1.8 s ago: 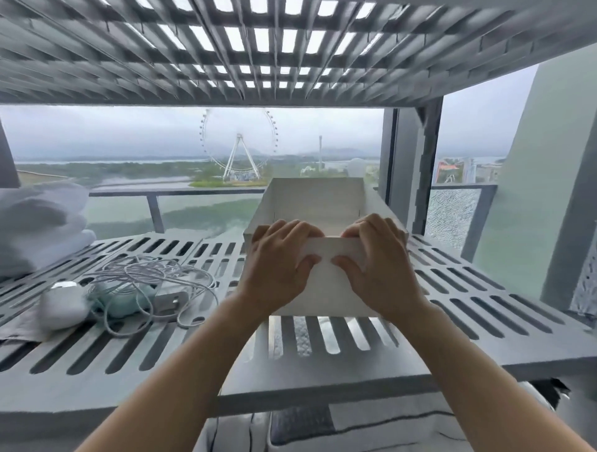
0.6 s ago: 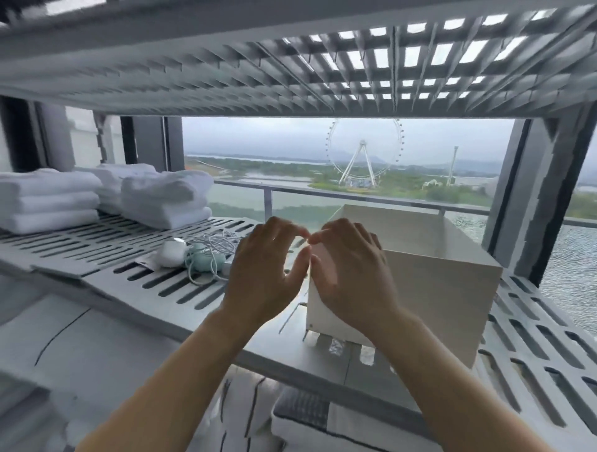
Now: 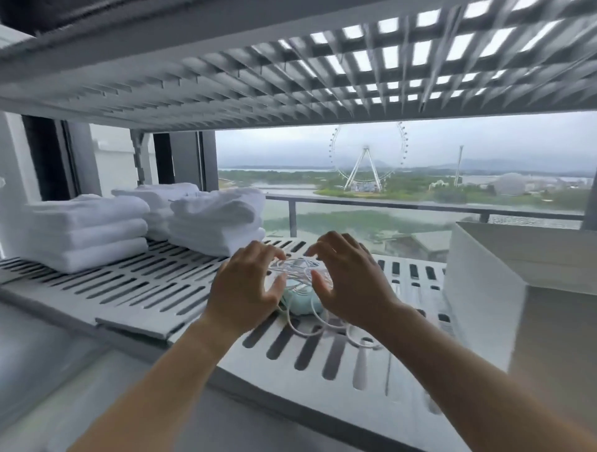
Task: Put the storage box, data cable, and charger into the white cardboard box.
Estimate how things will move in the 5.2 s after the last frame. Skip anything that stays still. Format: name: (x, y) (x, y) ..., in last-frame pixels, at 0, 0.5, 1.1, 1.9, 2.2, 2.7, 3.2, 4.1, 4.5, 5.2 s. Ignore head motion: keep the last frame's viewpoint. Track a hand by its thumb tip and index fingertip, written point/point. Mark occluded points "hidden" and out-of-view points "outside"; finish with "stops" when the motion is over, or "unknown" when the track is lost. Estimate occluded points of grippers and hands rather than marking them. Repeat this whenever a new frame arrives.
small white case with paper slip: (263, 296) (261, 296) (248, 289) (258, 296) (262, 280) (401, 225) outside outside (572, 307) hidden
left hand: (284, 275)/(284, 261) (277, 313)/(281, 278) (244, 314)/(251, 289) (247, 300)/(262, 279) (254, 289)/(264, 269) (385, 240)/(390, 207) (596, 236)/outside (564, 316)/(568, 305) (561, 262)/(555, 247) (348, 261)/(343, 256)
right hand: (314, 273)/(312, 257) (280, 299)/(282, 284) (248, 304)/(254, 291) (260, 309)/(256, 287) (269, 294)/(260, 270) (408, 240)/(401, 211) outside outside/(595, 308) (588, 278)/(571, 259) (354, 241)/(345, 233)

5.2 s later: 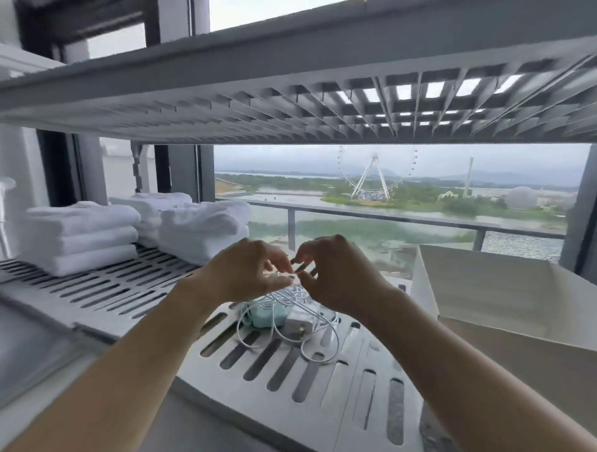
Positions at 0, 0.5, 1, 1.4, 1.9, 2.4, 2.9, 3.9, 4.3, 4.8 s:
white charger with coiled cable: (297, 319) (297, 319) (290, 313) (295, 307) (309, 277) (317, 281) (366, 233) (512, 314) (519, 326) (519, 326)
left hand: (295, 283)/(293, 278) (294, 335)/(294, 295) (281, 320)/(282, 292) (263, 308)/(290, 292) (271, 271)/(294, 256) (283, 275)/(306, 262) (328, 235)/(351, 215) (523, 313)/(529, 281) (460, 278)/(466, 244) (322, 291)/(326, 266)
right hand: (298, 265)/(293, 257) (283, 330)/(290, 296) (285, 343)/(286, 294) (299, 319)/(294, 296) (315, 284)/(309, 249) (323, 292)/(317, 255) (367, 242)/(365, 210) (516, 327)/(511, 277) (470, 270)/(469, 243) (327, 276)/(323, 260)

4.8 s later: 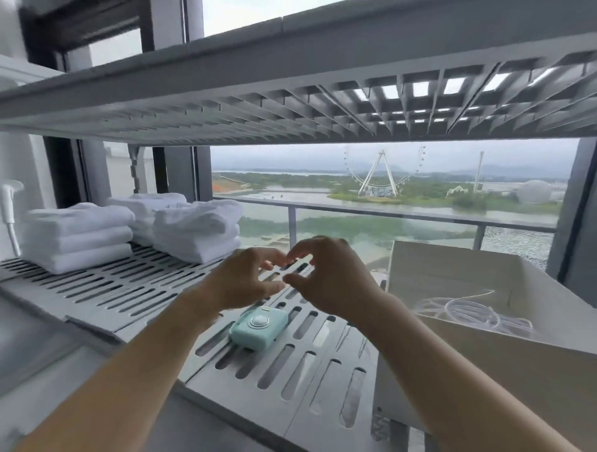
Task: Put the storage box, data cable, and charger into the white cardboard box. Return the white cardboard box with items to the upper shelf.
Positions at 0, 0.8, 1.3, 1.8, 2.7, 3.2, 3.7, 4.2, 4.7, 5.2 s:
white cardboard box: (490, 349) (490, 349) (490, 349) (490, 349) (500, 369) (492, 364) (418, 357) (80, 360) outside outside
white charger with coiled cable: (474, 315) (474, 315) (474, 315) (474, 315) hidden hidden hidden hidden outside outside
mint green case: (258, 327) (276, 309) (444, 249) (460, 321) hidden hidden hidden hidden outside outside
left hand: (287, 285)/(293, 262) (284, 324)/(293, 300) (445, 259)/(453, 239) (468, 306)/(461, 290) (502, 332)/(466, 342) (517, 376)/(462, 342) (423, 402)/(400, 334) outside outside outside
right hand: (285, 271)/(283, 256) (300, 301)/(299, 287) (477, 276)/(472, 251) (524, 306)/(507, 284) (528, 316)/(533, 339) (515, 404)/(526, 350) (440, 419)/(465, 361) (42, 433)/(58, 369) outside outside

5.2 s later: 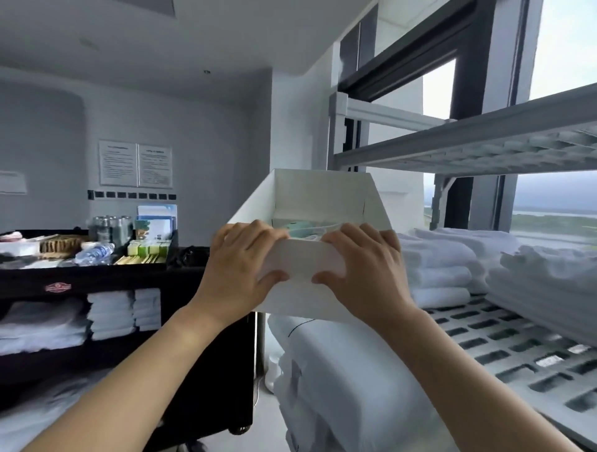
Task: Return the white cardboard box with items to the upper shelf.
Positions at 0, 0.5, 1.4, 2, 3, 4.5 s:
white cardboard box: (310, 244) (274, 206) (249, 145) (251, 117) (328, 113) (350, 120)
white charger with coiled cable: (319, 230) (291, 194) hidden hidden hidden hidden
mint green case: (298, 228) (265, 193) hidden hidden hidden hidden
left hand: (289, 272)/(284, 235) (258, 228)/(254, 197) (249, 129)/(236, 122) (247, 103)/(236, 100) (324, 112)/(320, 86) (345, 153)/(348, 135)
right hand: (315, 280)/(326, 244) (280, 230)/(288, 197) (256, 155)/(259, 117) (257, 129)/(256, 91) (328, 152)/(331, 111) (359, 149)/(357, 130)

